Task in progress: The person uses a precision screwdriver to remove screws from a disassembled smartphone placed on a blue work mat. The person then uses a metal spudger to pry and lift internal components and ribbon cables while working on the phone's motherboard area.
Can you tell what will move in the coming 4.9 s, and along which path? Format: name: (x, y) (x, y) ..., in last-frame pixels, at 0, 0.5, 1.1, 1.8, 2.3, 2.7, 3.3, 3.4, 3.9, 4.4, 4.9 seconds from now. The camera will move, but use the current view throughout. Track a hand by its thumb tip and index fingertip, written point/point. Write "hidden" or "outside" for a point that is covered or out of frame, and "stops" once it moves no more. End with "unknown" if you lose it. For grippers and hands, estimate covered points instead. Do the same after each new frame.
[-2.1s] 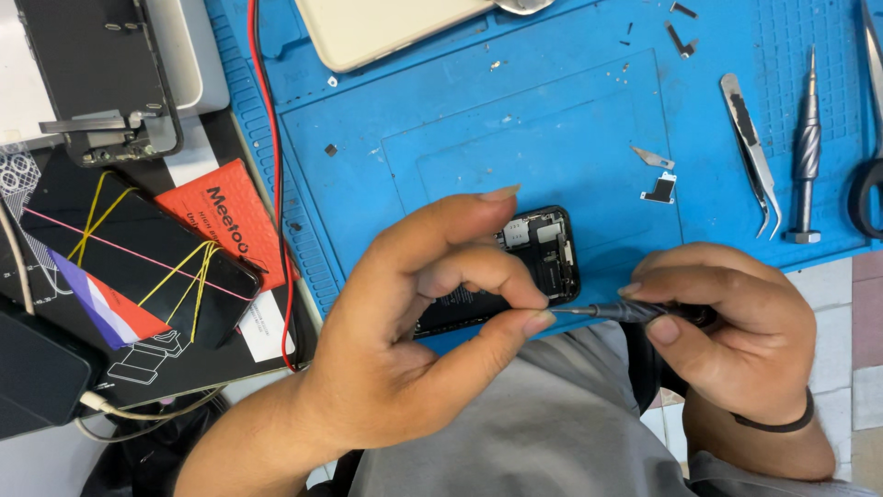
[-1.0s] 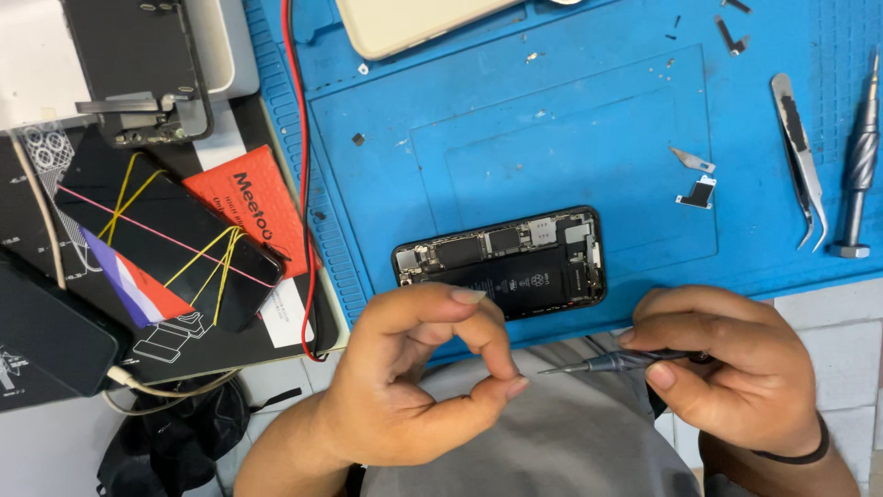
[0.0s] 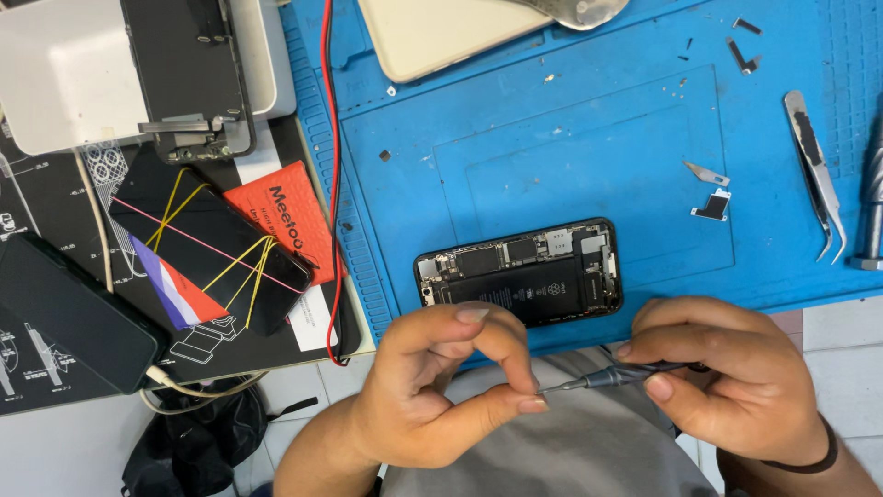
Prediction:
gray precision screwdriver: (624, 374) (617, 383) (625, 381) (624, 396) (810, 362) (831, 331) (735, 239) (710, 242) (652, 236) (612, 229) hidden
left hand: (527, 406)/(478, 323) (535, 408)/(485, 324) (525, 409)/(467, 317) (520, 412)/(523, 348) (574, 389)/(582, 305) (591, 366)/(607, 276) (608, 390)/(602, 271) (606, 388)/(600, 271) (601, 384)/(596, 284) stops
right hand: (647, 381)/(634, 353) (644, 383)/(625, 362) (649, 384)/(636, 358) (645, 403)/(637, 373) (839, 368)/(825, 331) (863, 346)/(856, 308) (753, 283)/(739, 235) (737, 295)/(712, 238) (690, 273)/(677, 233) (680, 278)/(706, 260) (688, 281)/(674, 242)

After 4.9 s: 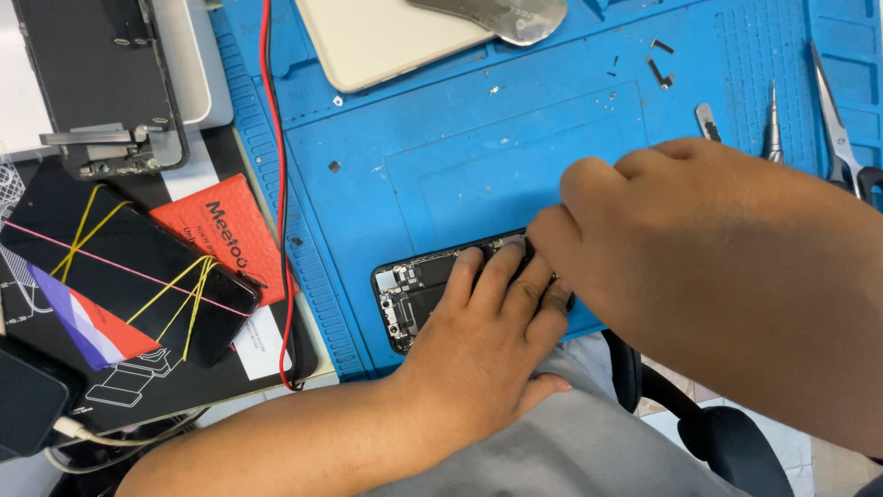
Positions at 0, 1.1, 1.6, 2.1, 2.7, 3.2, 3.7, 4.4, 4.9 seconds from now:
gray precision screwdriver: hidden (668, 142) (610, 101) (662, 268) (635, 314) (626, 313) (611, 328) (599, 324) (699, 282)
left hand: (567, 392)/(556, 288) (575, 407)/(568, 303) (526, 384)/(517, 313) (487, 337)/(396, 236) (482, 374)/(393, 296) (480, 373)/(391, 285) (494, 410)/(384, 296) (491, 407)/(366, 275) (498, 365)/(438, 238)
right hand: (640, 280)/(626, 245) (680, 158)/(692, 122) (626, 112)/(628, 79) (683, 287)/(684, 242) (668, 318)/(667, 289) (669, 324)/(669, 291) (642, 334)/(639, 305) (619, 334)/(616, 305) (731, 298)/(738, 265)

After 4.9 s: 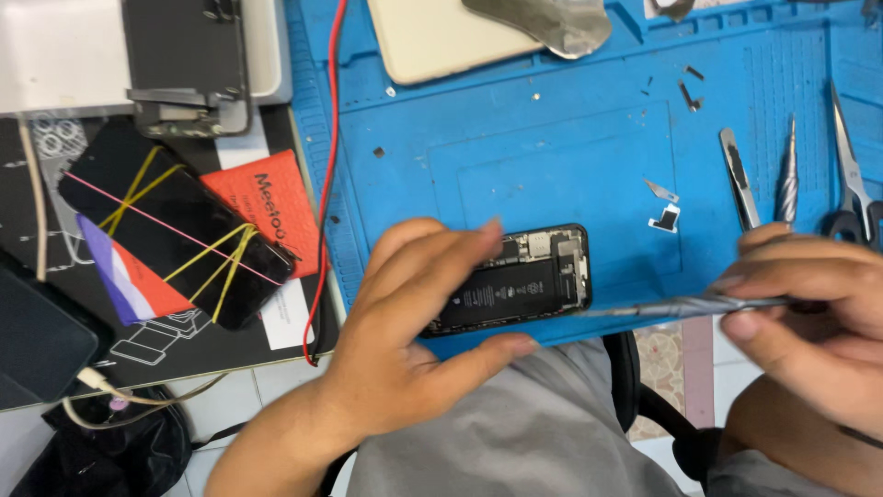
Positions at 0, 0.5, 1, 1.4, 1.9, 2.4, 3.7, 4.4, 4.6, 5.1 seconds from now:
gray precision screwdriver: (701, 305) (701, 283) (675, 249) (656, 244) (645, 245) (624, 242) (691, 169) (670, 126) (674, 164) (652, 187)
left hand: (522, 355)/(491, 229) (563, 379)/(595, 298) (563, 382)/(593, 298) (565, 377)/(593, 299) (562, 373)/(593, 299) (562, 371)/(593, 299) (571, 383)/(589, 302) (521, 234)/(521, 193) (532, 217)/(534, 131) (543, 227)/(559, 133)
right hand: (729, 322)/(737, 292) (744, 317)/(723, 281) (704, 266)/(698, 244) (682, 258)/(681, 243) (676, 263)/(674, 244) (651, 268)/(659, 245) (682, 194)/(705, 161) (670, 137)/(702, 113) (685, 167)/(705, 139) (667, 190)/(673, 174)

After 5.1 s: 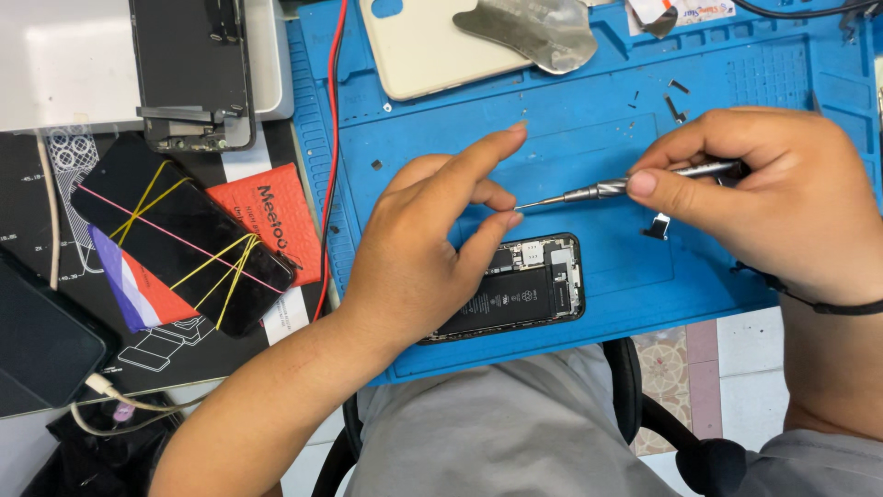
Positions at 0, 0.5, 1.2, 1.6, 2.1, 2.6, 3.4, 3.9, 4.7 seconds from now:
gray precision screwdriver: (624, 185) (615, 186) (624, 177) (602, 178) (584, 180) (630, 229) (638, 248) (636, 264) (634, 268)
left hand: (516, 223)/(520, 130) (486, 211)/(510, 133) (453, 208)/(468, 107) (457, 213)/(466, 108) (464, 213)/(462, 103) (513, 267)/(495, 142) (522, 273)/(487, 153) (520, 287)/(487, 157) (520, 291)/(487, 160)
right hand: (637, 187)/(643, 172) (627, 191)/(635, 176) (635, 182)/(651, 161) (601, 186)/(621, 160) (590, 198)/(605, 170) (645, 246)/(652, 215) (649, 259)/(664, 227) (653, 275)/(666, 242) (647, 278)/(663, 245)

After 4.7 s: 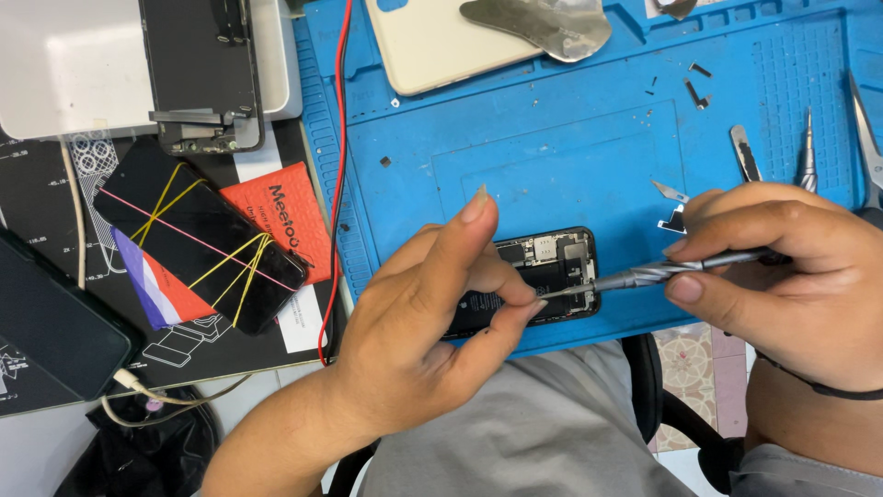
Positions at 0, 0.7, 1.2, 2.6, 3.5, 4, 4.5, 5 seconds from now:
gray precision screwdriver: (658, 272) (669, 280) (678, 313) (671, 308) (673, 302) (682, 286) (711, 283) (728, 297)
left hand: (532, 304)/(490, 177) (547, 330)/(485, 171) (561, 278)/(546, 214) (571, 283)/(550, 221) (562, 290)/(559, 219) (568, 287)/(569, 212) (573, 314)/(579, 293) (581, 320)/(582, 306)
right hand: (673, 282)/(691, 248) (688, 285)/(690, 256) (708, 346)/(697, 307) (683, 338)/(681, 304) (687, 330)/(695, 297) (689, 302)/(708, 279) (725, 294)/(740, 269) (744, 315)/(754, 286)

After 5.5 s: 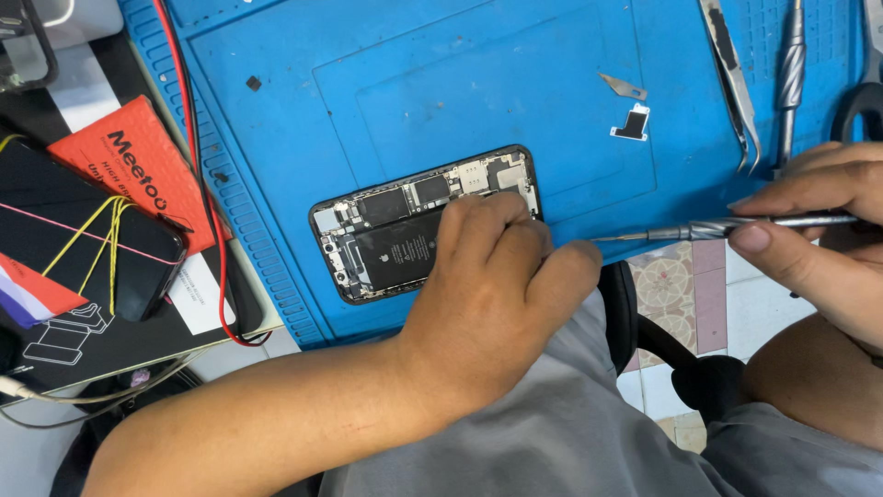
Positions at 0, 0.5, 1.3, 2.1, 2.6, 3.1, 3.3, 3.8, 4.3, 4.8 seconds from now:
gray precision screwdriver: (717, 228) (619, 289) (590, 315) (575, 289) (690, 250) (641, 251) (625, 251) (609, 251) (577, 257) (567, 252)
left hand: (556, 278)/(578, 258) (469, 334)/(343, 286) (429, 362)/(283, 307) (470, 343)/(303, 276) (488, 227)/(468, 103) (511, 224)/(476, 136) (516, 222)/(478, 138) stops
right hand: (738, 238)/(751, 208) (646, 293)/(666, 265) (609, 320)/(636, 267) (591, 295)/(629, 253) (699, 306)/(722, 243) (660, 290)/(658, 247) (645, 294)/(648, 249) (629, 284)/(633, 248) (606, 308)/(621, 263) (612, 314)/(662, 279)

